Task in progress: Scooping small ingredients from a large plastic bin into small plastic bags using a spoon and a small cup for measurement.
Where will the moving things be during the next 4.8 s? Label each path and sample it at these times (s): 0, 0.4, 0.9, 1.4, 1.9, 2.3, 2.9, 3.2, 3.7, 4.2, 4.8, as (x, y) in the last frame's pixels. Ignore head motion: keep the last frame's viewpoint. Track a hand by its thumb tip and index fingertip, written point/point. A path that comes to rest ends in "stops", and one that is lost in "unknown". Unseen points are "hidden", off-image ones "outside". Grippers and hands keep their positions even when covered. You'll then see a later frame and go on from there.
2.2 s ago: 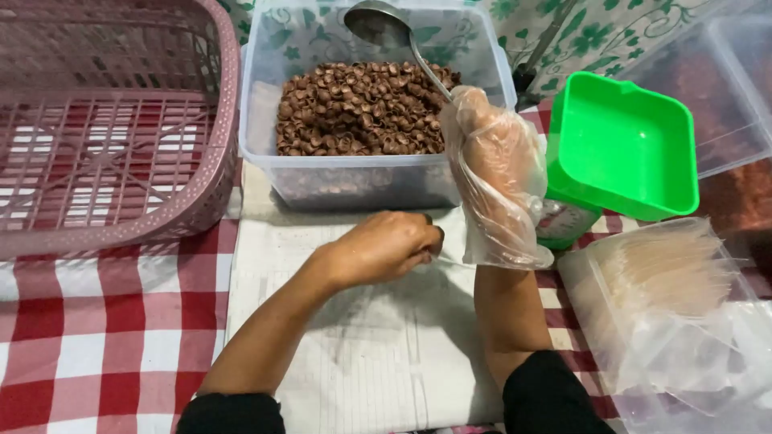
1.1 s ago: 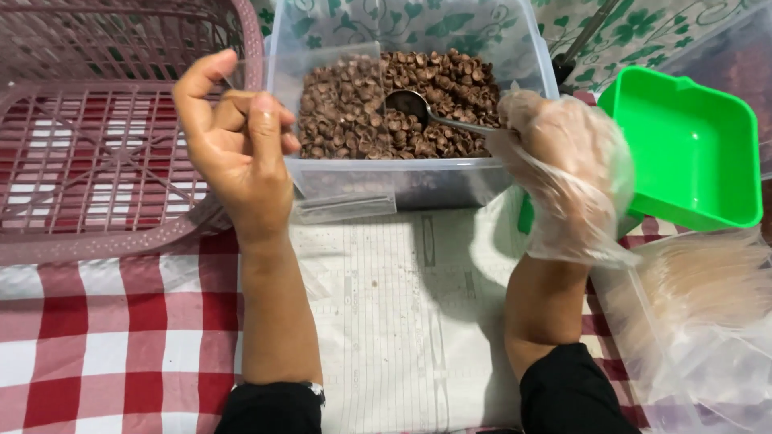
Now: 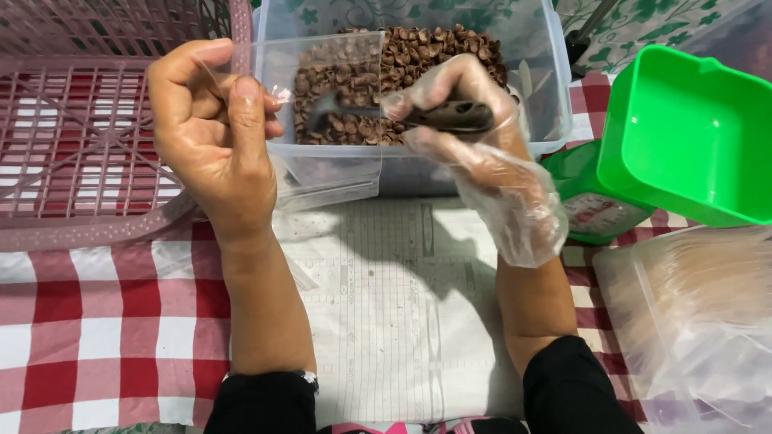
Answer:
metal ladle with dark handle: (396, 115) (524, 123) (463, 109) (408, 96) (457, 88) (486, 107) (528, 134) (539, 134) (411, 108) (545, 139) (537, 109)
small clear plastic bag: (320, 121) (327, 128) (293, 129) (281, 133) (273, 135) (292, 143) (326, 159) (322, 163) (327, 160) (340, 162) (359, 161)
left hand: (243, 80)/(225, 59) (258, 86)/(244, 64) (204, 90)/(189, 75) (204, 92)/(186, 71) (198, 101)/(180, 80) (221, 105)/(207, 86) (269, 113)/(261, 95) (259, 118)/(250, 99) (260, 118)/(249, 99) (266, 118)/(257, 103) (302, 117)/(291, 100)
right hand: (416, 132)/(435, 106) (574, 107)/(615, 92) (401, 59)/(386, 38) (413, 117)/(424, 99) (455, 95)/(489, 95) (366, 64)/(365, 38) (553, 161)/(573, 162) (596, 163)/(608, 149) (369, 121)/(403, 109) (594, 159)/(636, 155) (553, 131)/(568, 127)

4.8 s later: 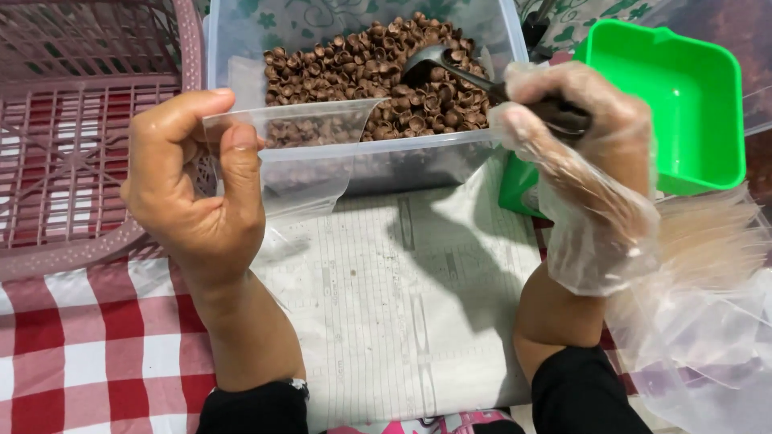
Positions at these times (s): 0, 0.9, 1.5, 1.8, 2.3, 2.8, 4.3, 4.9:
metal ladle with dark handle: (492, 89) (480, 107) stops
small clear plastic bag: (302, 159) (381, 165) (426, 153) (396, 261) (423, 253) stops
small clear plastic bag: (280, 259) (280, 259) (280, 259) (280, 259) (309, 290) (326, 260) (365, 143) (322, 103)
left hand: (237, 118)/(225, 102) (337, 116)/(338, 100) (318, 141)/(316, 109) (143, 142)/(135, 123) (275, 150)/(271, 136) (293, 214)/(286, 195) (338, 152)/(341, 139) (211, 103)/(186, 110)
right hand: (504, 111)/(520, 104) (513, 128)/(524, 103) (570, 131)/(521, 107) (400, 198)/(380, 224) (298, 291)/(265, 267) (323, 247)/(326, 247) (408, 140)/(413, 111) (416, 167)/(408, 124)

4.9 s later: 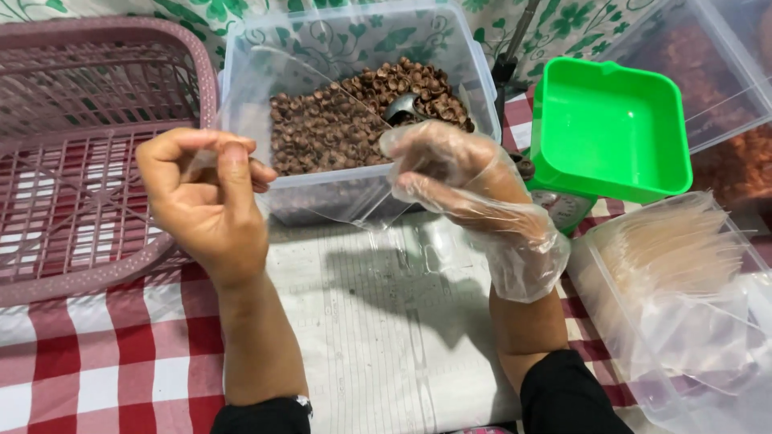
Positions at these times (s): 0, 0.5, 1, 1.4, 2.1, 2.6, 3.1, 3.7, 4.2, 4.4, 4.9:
small clear plastic bag: (320, 139) (313, 174) (294, 164) (291, 178) (283, 175) (299, 167) (308, 164) (309, 162) (305, 161) stops
left hand: (230, 140)/(211, 146) (402, 267)/(377, 213) (395, 241)/(355, 160) (380, 228)/(343, 148) (356, 225)/(328, 163) (365, 215)/(334, 147) (365, 213)/(328, 136) (367, 213)/(336, 136) (366, 213)/(341, 138) (366, 215)/(340, 139) (367, 209)/(337, 130)
right hand: (398, 185)/(388, 151) (398, 215)/(395, 190) (377, 235)/(373, 204) (380, 226)/(373, 199) (360, 227)/(356, 219) (366, 217)/(360, 206) (373, 217)/(359, 205) (378, 217)/(367, 212) (377, 214)/(370, 210) (377, 216)/(371, 210) (365, 205)/(363, 198)

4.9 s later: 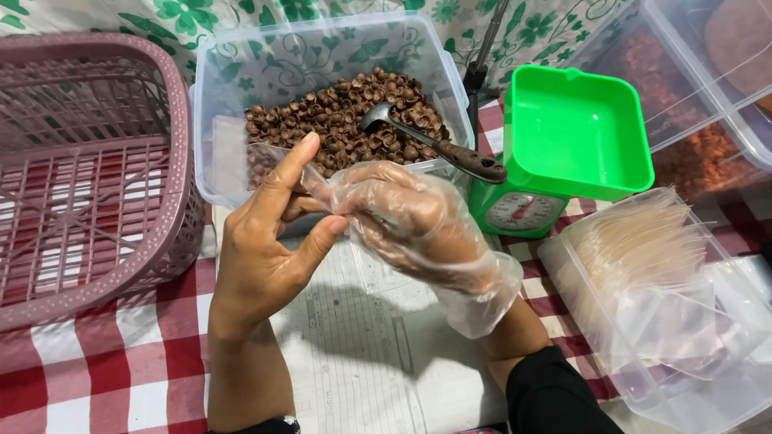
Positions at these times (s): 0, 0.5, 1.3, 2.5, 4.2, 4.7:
small clear plastic bag: (268, 175) (272, 169) (284, 178) (316, 187) (372, 171) (363, 196)
left hand: (343, 219)/(309, 142) (308, 199)/(301, 156) (338, 206)/(328, 166) (320, 208)/(314, 146) (387, 268)/(343, 148) (355, 248)/(334, 145)
right hand: (342, 215)/(338, 209) (334, 197)/(343, 243) (352, 213)/(371, 223) (368, 164)/(381, 191) (403, 145)/(411, 164) (440, 181)/(424, 176)

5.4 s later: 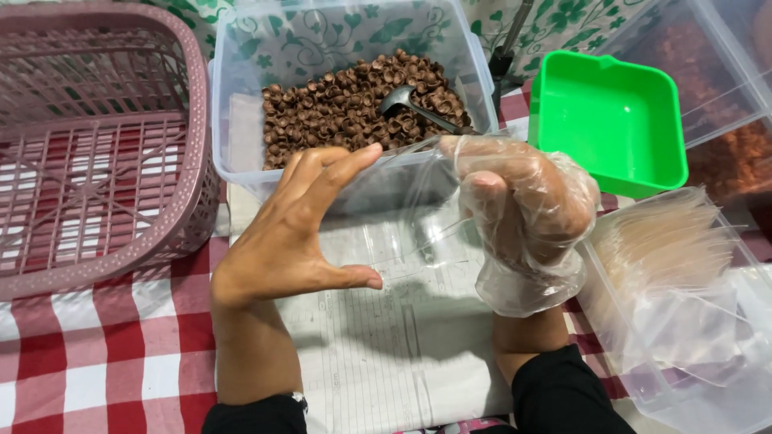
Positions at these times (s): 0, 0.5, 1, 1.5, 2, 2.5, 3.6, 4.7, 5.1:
metal ladle with dark handle: (450, 127) (450, 127) (450, 127) (450, 127) (450, 127) (450, 127) (411, 102) (452, 128) (428, 111)
small clear plastic bag: (392, 199) (394, 194) (367, 206) (350, 226) (361, 231) (309, 188) (266, 177) (216, 227) (279, 122)
left hand: (382, 282)/(376, 151) (374, 292)/(370, 154) (407, 271)/(391, 150) (397, 243)/(394, 170) (406, 250)/(394, 162) (344, 173)/(309, 118) (311, 173)/(251, 103) (323, 230)/(156, 205) (323, 133)/(235, 67)
right hand: (476, 175)/(461, 170) (484, 182)/(464, 169) (369, 213)/(372, 190) (366, 234)/(357, 202) (380, 220)/(371, 213) (432, 197)/(449, 122) (402, 110)/(409, 105) (459, 138)/(471, 132) (436, 128)/(444, 113)

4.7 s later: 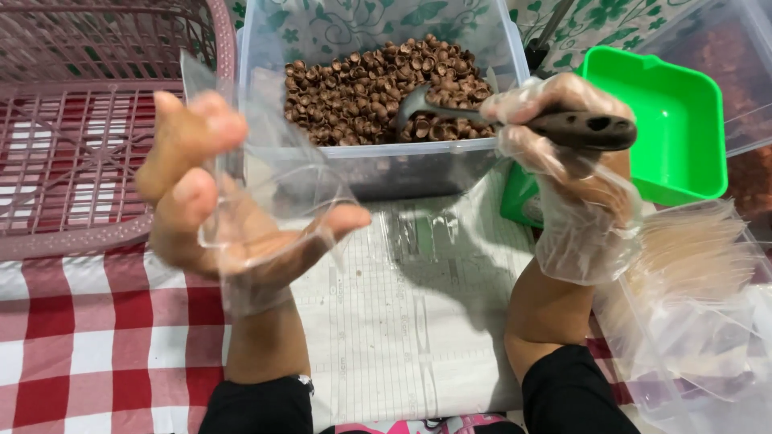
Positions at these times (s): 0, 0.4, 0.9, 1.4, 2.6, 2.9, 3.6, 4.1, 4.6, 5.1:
metal ladle with dark handle: (489, 116) (472, 96) (362, 103) (393, 129) (335, 58) (381, 47) (500, 88) (511, 94) (524, 75) (523, 72)
small clear plastic bag: (265, 193) (318, 94) (301, 94) (314, 88) (312, 80) (317, 79) (343, 99) (346, 94) stops
left hand: (366, 207)/(214, 163) (361, 109)/(280, 31) (352, 107)/(266, 34) (360, 105)/(278, 34) (360, 99)/(270, 22) (367, 102)/(275, 25) (384, 124)/(326, 51) (384, 122)/(331, 52) stops
right hand: (503, 126)/(516, 120) (487, 111)/(496, 96) (338, 122)/(351, 107) (406, 141)/(395, 126) (346, 70)/(339, 58) (373, 66)/(370, 60) (502, 102)/(511, 89) (544, 76)/(545, 88) (569, 55)/(606, 37) (579, 27)/(626, 6)

